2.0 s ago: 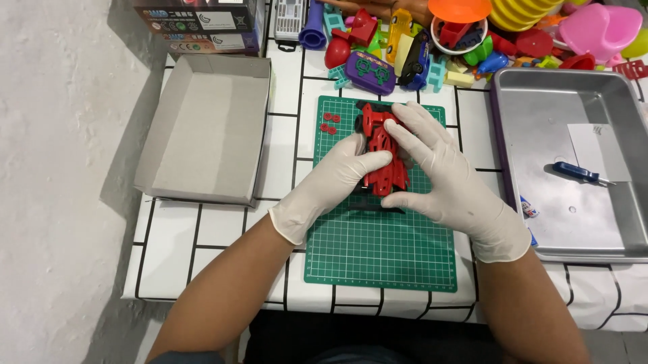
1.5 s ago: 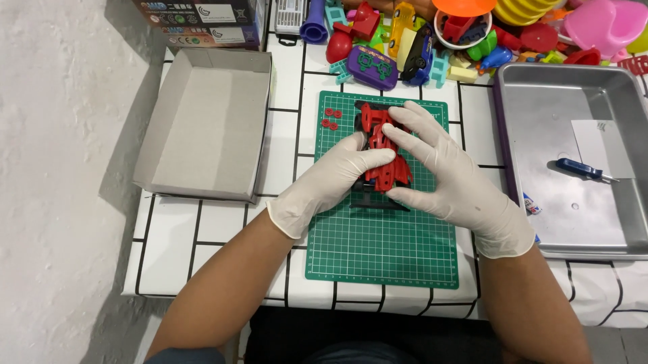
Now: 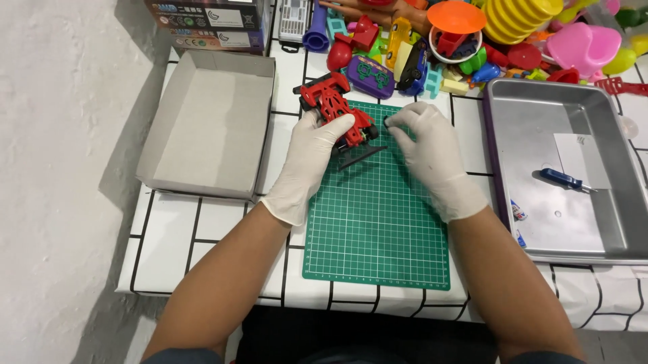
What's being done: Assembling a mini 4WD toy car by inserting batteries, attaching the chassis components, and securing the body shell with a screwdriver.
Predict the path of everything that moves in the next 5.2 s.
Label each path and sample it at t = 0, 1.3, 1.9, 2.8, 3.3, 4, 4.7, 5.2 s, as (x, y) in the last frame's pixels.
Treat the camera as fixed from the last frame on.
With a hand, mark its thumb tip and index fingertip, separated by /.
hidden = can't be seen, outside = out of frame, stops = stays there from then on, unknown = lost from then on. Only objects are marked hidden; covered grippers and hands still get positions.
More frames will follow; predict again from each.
red and black mini 4WD toy car: (337, 116) (350, 134) (349, 135) (349, 135) (357, 135) (359, 136) (354, 124) (351, 119)
small black body clip: (388, 121) hidden hidden hidden hidden hidden (383, 156) (386, 147)
left hand: (358, 116)/(343, 104) (370, 123)/(359, 126) (371, 122)/(361, 128) (373, 120)/(361, 128) (378, 127)/(371, 129) (377, 126)/(365, 127) (379, 122)/(363, 107) (382, 125)/(361, 97)
right hand: (393, 127)/(390, 126) (367, 173)/(367, 174) (364, 162)/(372, 152) (365, 155)/(364, 155) (373, 156)/(365, 160) (359, 178)/(363, 159) (384, 156)/(389, 160) (375, 158)/(391, 144)

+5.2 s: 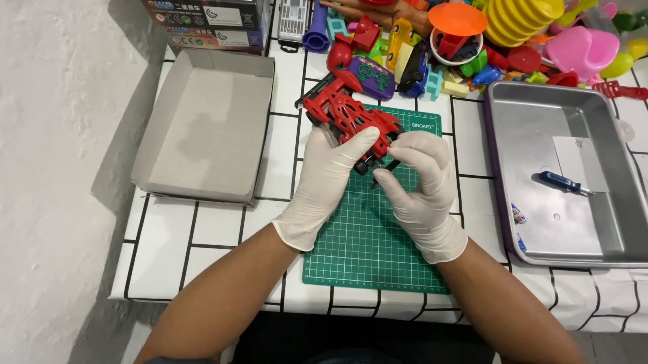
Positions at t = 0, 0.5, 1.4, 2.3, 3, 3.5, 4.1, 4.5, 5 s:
red and black mini 4WD toy car: (351, 123) (347, 122) (348, 121) (352, 124) (355, 128) (364, 139) (363, 135) (389, 156) (399, 179)
left hand: (384, 129)/(361, 101) (380, 129)/(351, 100) (380, 127)/(353, 103) (378, 128)/(359, 110) (374, 123)/(363, 114) (382, 131)/(378, 132) (383, 134)/(371, 127) (406, 174)/(389, 146) (411, 193)/(389, 166)
right hand: (376, 163)/(393, 149) (376, 153)/(386, 141) (386, 148)/(393, 135) (386, 150)/(388, 145) (417, 142)/(420, 127) (367, 180)/(365, 161) (452, 147)/(420, 113) (518, 119)/(457, 76) (507, 121)/(473, 77)

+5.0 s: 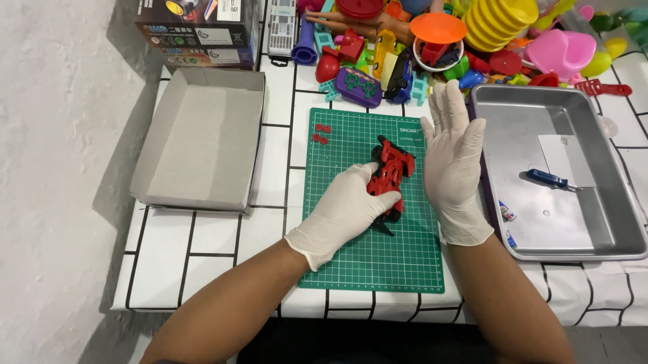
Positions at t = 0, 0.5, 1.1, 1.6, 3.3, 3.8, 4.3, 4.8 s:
left hand: (400, 196)/(379, 171) (394, 161)/(387, 154) (401, 174)/(395, 181) (401, 172)/(392, 167) (414, 194)/(415, 168) (405, 184)/(403, 187) (402, 182)/(395, 185) (417, 195)/(410, 190)
right hand: (485, 124)/(453, 83) (394, 175)/(402, 99) (367, 181)/(385, 115) (373, 160)/(397, 109) (374, 177)/(390, 133) (416, 153)/(420, 127) (390, 167)/(378, 133) (345, 177)/(375, 125)

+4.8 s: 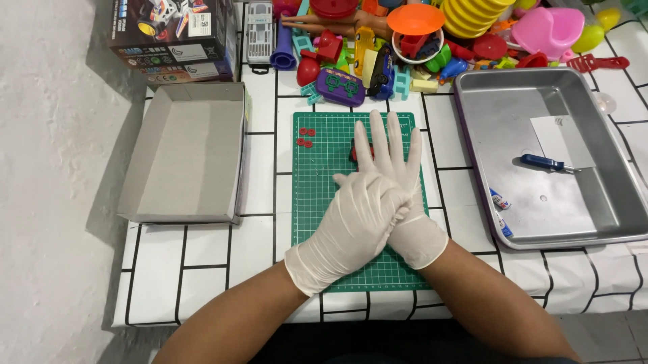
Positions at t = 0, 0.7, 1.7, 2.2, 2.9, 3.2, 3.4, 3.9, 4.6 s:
small red guide roller: (311, 132) hidden hidden (397, 135) (389, 148) stops
left hand: (398, 191)/(392, 186) (292, 212)/(291, 94) (270, 120)/(274, 99) (381, 179)/(380, 140) (378, 190)/(376, 155) (378, 189)/(376, 155) (378, 189)/(376, 155) (377, 190)/(375, 154) (305, 140)/(311, 138)
right hand: (331, 178)/(355, 123) (387, 140)/(381, 158) (310, 134)/(311, 129) (398, 140)/(397, 128) (389, 155)/(389, 141) (390, 155)/(389, 144) (389, 156)/(388, 145) (397, 168)/(399, 155) (416, 141)/(412, 132)

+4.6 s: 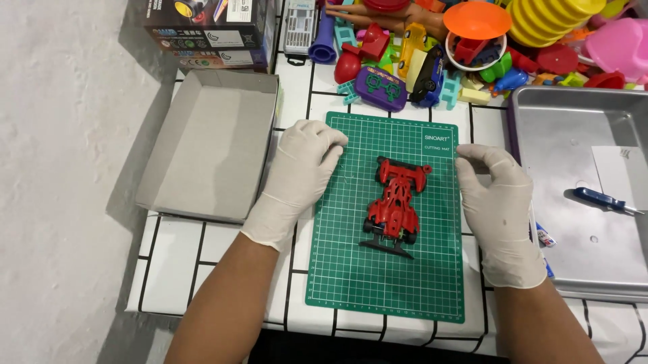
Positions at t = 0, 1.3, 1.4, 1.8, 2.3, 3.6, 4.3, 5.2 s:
red and black mini 4WD toy car: (396, 204) (396, 204) (396, 204) (396, 204) (402, 204) (417, 197) (418, 196) (427, 198)
small red guide roller: (427, 169) (427, 169) (427, 169) (427, 169) (429, 167) (450, 165) (451, 166) (463, 171)
tiny metal screw: hidden (429, 184) (429, 184) (432, 184) (453, 155) (455, 169) hidden hidden
left hand: (340, 145)/(347, 144) (430, 185)/(436, 179) (431, 186)/(435, 182) (425, 178)/(426, 174) (418, 195)/(377, 155) (439, 212)/(398, 164) (438, 213)/(399, 164) (443, 209)/(419, 174)
right hand: (462, 160)/(459, 149) (420, 184)/(431, 178) (422, 182)/(431, 177) (426, 178)/(433, 177) (451, 155)/(458, 154) (453, 164)/(462, 166) (455, 161)/(463, 165) (466, 167)/(474, 172)

